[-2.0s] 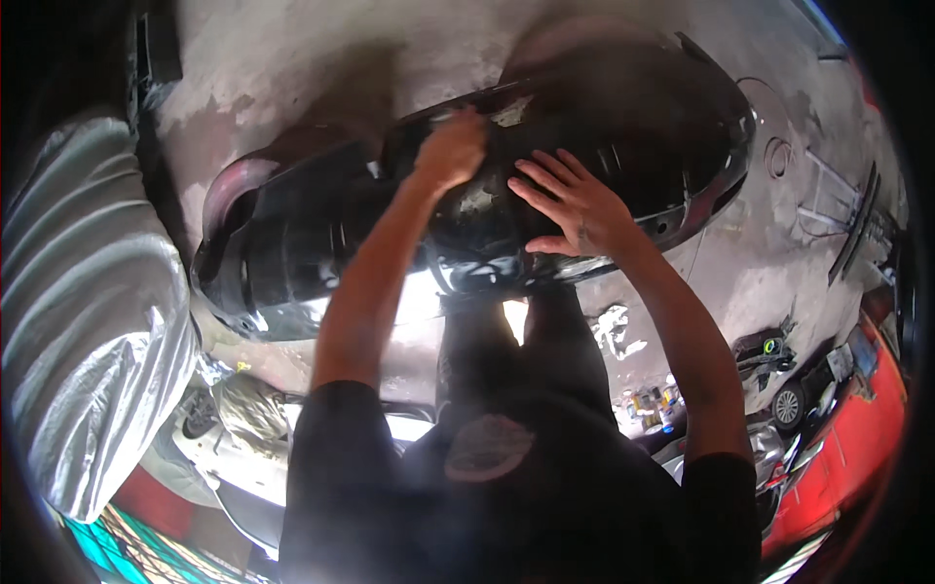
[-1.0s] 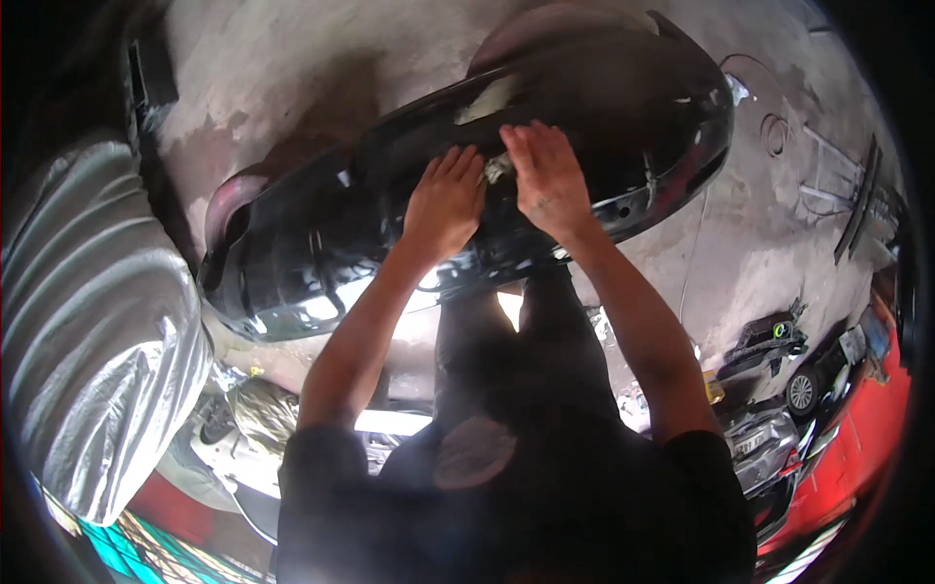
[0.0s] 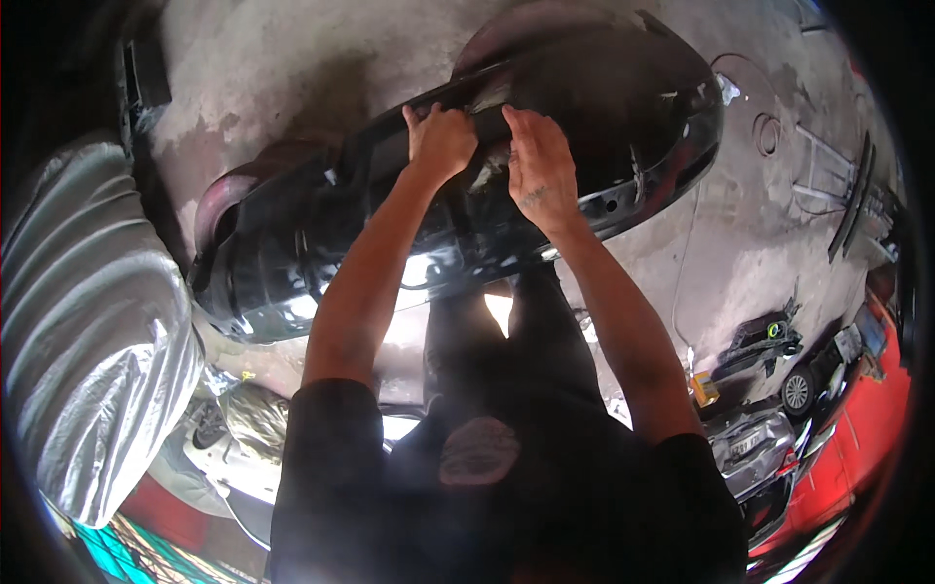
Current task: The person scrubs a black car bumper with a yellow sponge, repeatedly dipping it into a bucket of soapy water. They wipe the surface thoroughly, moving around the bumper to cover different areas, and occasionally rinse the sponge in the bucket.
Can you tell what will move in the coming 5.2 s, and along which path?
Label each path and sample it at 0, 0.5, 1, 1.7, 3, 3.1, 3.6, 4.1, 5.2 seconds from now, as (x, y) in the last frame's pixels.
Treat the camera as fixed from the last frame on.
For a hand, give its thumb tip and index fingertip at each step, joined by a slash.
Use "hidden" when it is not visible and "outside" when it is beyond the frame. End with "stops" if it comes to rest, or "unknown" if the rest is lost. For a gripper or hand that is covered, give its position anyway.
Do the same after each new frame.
yellow sponge with grey sanding sheet: (480, 107) (519, 102) (316, 208) (259, 297) (235, 281) (238, 271) (257, 219) (289, 176) (238, 245)
left hand: (472, 134)/(462, 129) (538, 127)/(532, 113) (355, 228)/(340, 203) (282, 296)/(264, 285) (251, 292)/(240, 276) (236, 273)/(231, 265) (275, 227)/(268, 211) (306, 189)/(305, 179) (261, 244)/(265, 229)
right hand: (519, 147)/(510, 108) (576, 167)/(577, 138) (581, 162)/(578, 133) (590, 155)/(587, 127) (605, 160)/(612, 127) (597, 160)/(605, 126) stops

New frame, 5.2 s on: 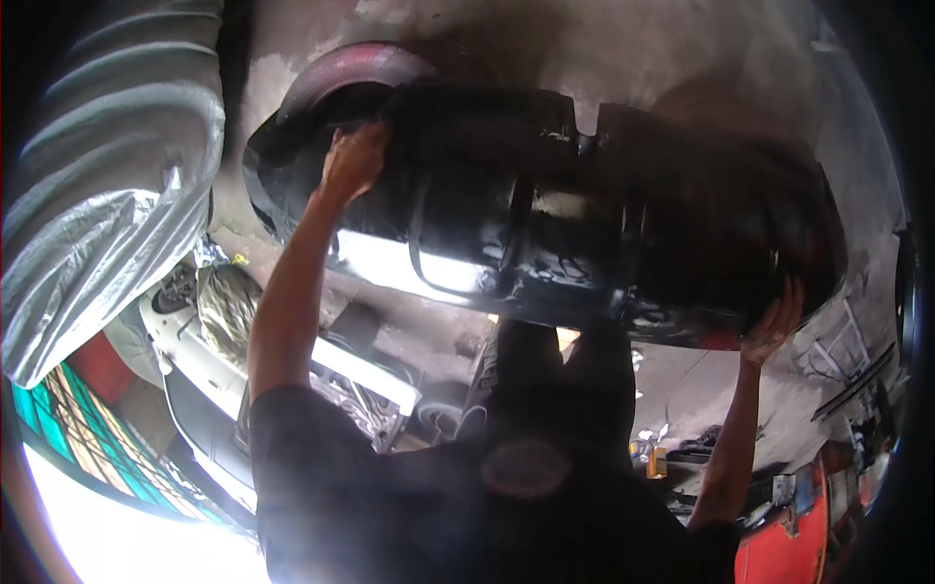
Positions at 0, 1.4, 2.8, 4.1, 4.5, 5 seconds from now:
yellow sponge with grey sanding sheet: (355, 134) (471, 141) (410, 191) (390, 232) (483, 271) (449, 236)
left hand: (389, 149)/(399, 133) (472, 169)/(487, 148) (424, 219)/(421, 186) (428, 246)/(389, 234) (519, 275)/(471, 275) (457, 234)/(431, 223)
right hand: (779, 300)/(790, 275) (779, 303)/(789, 278) (779, 296)/(788, 274) (782, 274)/(794, 253) (501, 233)/(480, 181) (496, 226)/(472, 176)

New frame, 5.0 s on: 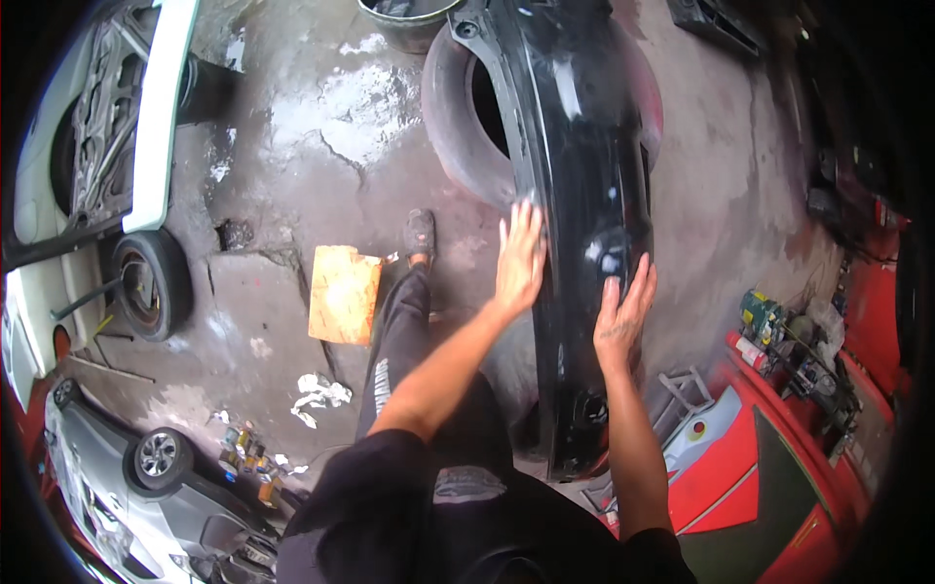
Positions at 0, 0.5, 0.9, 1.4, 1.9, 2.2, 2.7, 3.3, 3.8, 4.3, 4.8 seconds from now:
yellow sponge with grey sanding sheet: (527, 213) (502, 102) (481, 54) (516, 80) (510, 26) outside (510, 8) (523, 125) (534, 69) (538, 58) (567, 63)
left hand: (541, 224)/(533, 189) (515, 123)/(507, 81) (493, 70)/(486, 38) (519, 70)/(512, 56) (515, 25)/(504, 16) outside (528, 38)/(519, 14) (540, 134)/(514, 111) (544, 100)/(534, 61) (549, 90)/(537, 52) (578, 84)/(573, 53)
right hand: (609, 280)/(646, 257) (609, 294)/(645, 268) (610, 299)/(646, 274) (613, 300)/(648, 277) (608, 178)/(646, 153) (600, 181)/(643, 157) (597, 178)/(639, 150) (592, 162)/(630, 137) (590, 247)/(619, 204) (592, 249)/(607, 213) (586, 254)/(606, 219)

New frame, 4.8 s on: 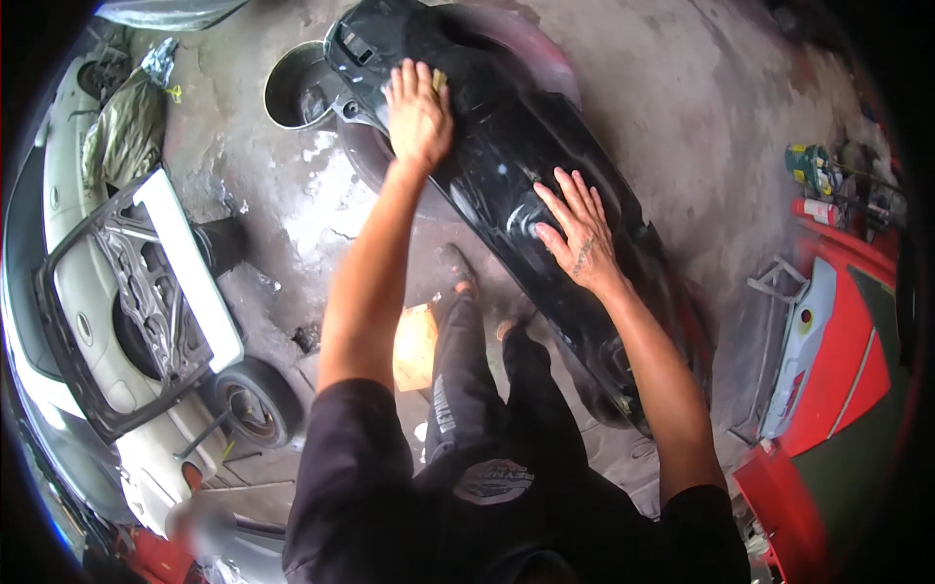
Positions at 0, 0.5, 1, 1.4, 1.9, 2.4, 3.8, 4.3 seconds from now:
yellow sponge with grey sanding sheet: (431, 83) (485, 120) (490, 169) (551, 288) (586, 314) (640, 309) (450, 71) (430, 30)
left hand: (450, 93)/(431, 71) (496, 131)/(489, 96) (499, 202)/(499, 167) (551, 312)/(553, 276) (580, 343)/(596, 317) (642, 327)/(647, 298) (449, 90)/(460, 72) (439, 54)/(439, 55)
right hand: (542, 227)/(543, 186) (546, 228)/(549, 190) (555, 215)/(556, 183) (614, 298)/(622, 260) (648, 294)/(639, 266) (664, 288)/(644, 265) (517, 201)/(549, 160) (506, 204)/(545, 164)

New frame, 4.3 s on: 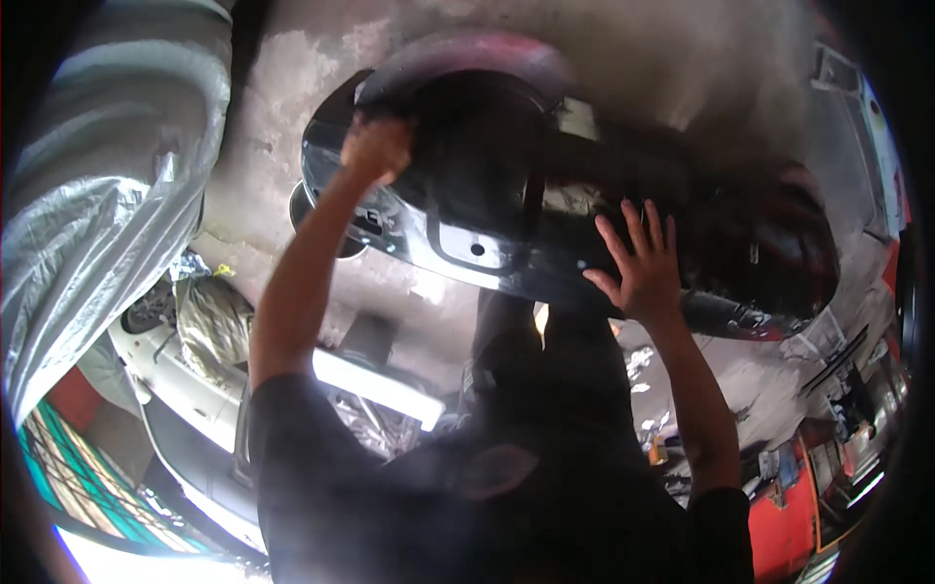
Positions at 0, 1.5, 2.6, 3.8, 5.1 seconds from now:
yellow sponge with grey sanding sheet: (380, 126) (363, 128) hidden (499, 197) (368, 196)
left hand: (412, 142)/(411, 136) (348, 128)/(363, 120) (469, 167)/(472, 146) (489, 227)/(499, 196) (387, 209)/(365, 188)
right hand: (590, 270)/(602, 214) (596, 274)/(619, 217) (591, 264)/(614, 214) (597, 259)/(616, 211) (629, 251)/(647, 201)

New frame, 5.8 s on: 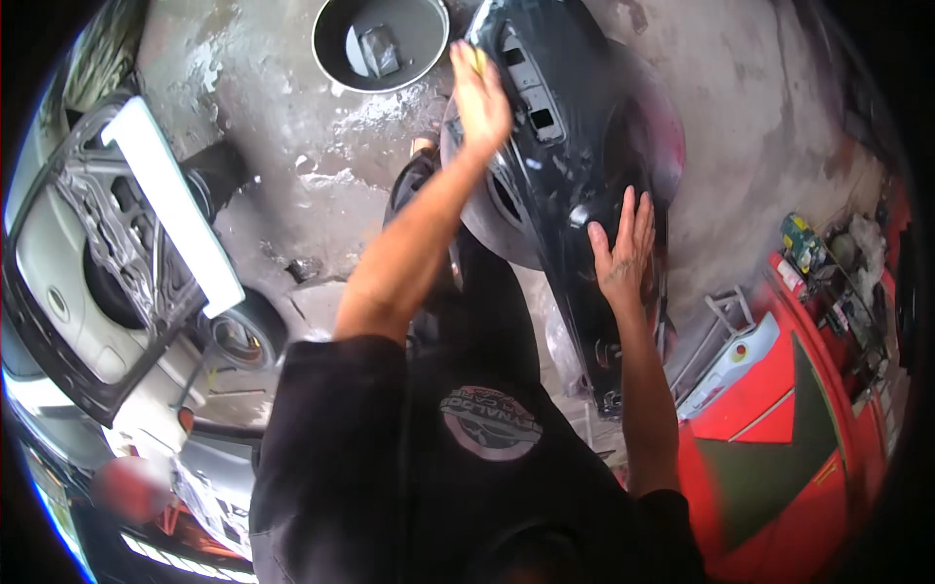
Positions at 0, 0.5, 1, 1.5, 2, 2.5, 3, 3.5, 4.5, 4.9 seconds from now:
yellow sponge with grey sanding sheet: (476, 63) (534, 130) (566, 183) (551, 27) outside (554, 12) (554, 5) outside outside (496, 7)
left hand: (496, 74)/(466, 49) (549, 177)/(548, 138) (557, 203)/(575, 167) (550, 49)/(553, 22) (546, 6)/outside (544, 15)/(542, 21) (549, 8)/(546, 16) outside/(532, 3) outside/(519, 4) (502, 6)/(499, 20)
right hand: (591, 225)/(631, 188) (598, 217)/(630, 185) (595, 211)/(624, 183) (601, 201)/(623, 179) (597, 60)/(606, 76) (592, 55)/(607, 71) (593, 58)/(615, 65) (596, 70)/(613, 74) (608, 99)/(611, 94) (612, 103)/(612, 101)

